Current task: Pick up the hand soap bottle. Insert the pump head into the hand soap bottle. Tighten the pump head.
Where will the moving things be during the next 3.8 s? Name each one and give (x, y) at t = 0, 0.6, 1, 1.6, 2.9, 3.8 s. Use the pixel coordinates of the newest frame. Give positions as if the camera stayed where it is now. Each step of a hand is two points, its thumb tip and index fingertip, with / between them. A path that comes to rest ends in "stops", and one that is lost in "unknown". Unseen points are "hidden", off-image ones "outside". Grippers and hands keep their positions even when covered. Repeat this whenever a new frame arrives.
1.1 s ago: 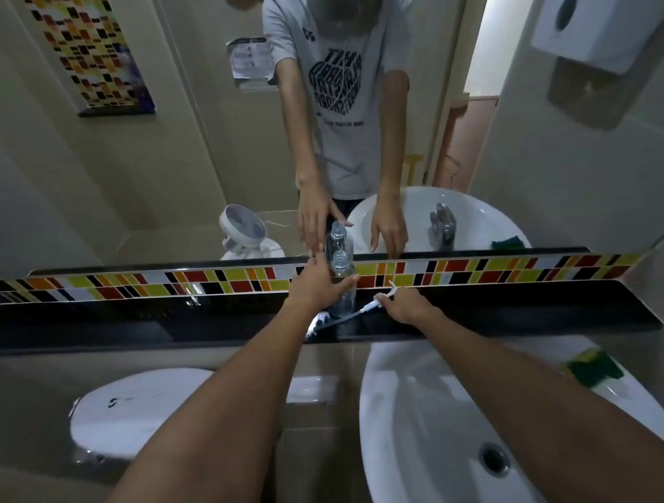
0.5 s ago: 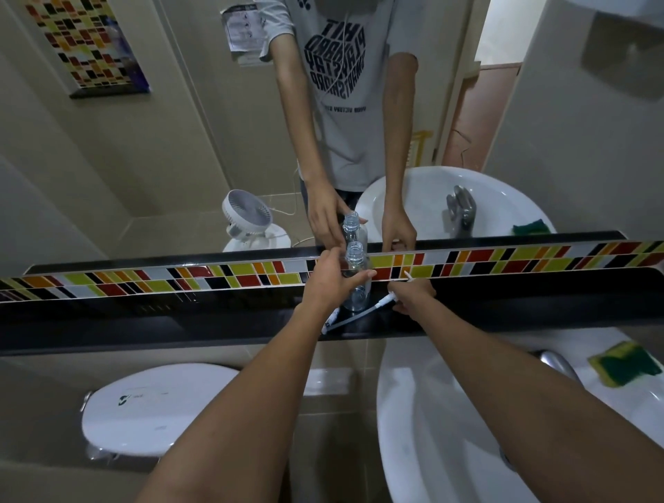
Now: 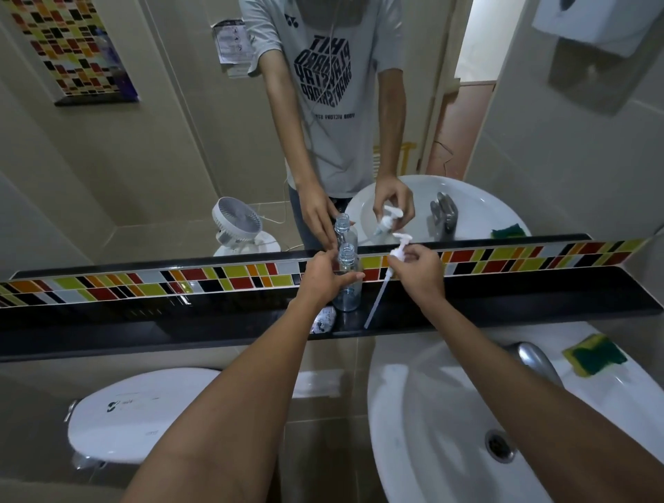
white pump head with tube: (397, 254) (385, 165) (357, 195) (345, 246) stops
right hand: (391, 260)/(396, 258) (380, 169)/(390, 153) (352, 201)/(359, 188) (341, 255)/(344, 237) (344, 262)/(353, 247) (343, 260)/(353, 245)

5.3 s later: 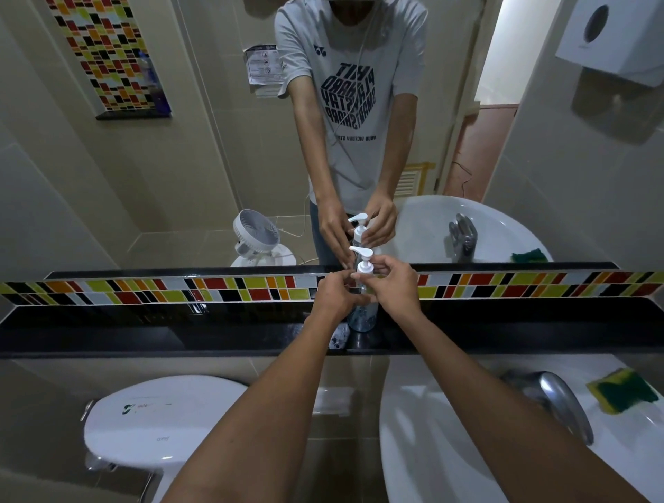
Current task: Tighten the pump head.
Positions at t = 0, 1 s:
right hand: (354, 277)/(366, 262) (366, 249)/(362, 253)

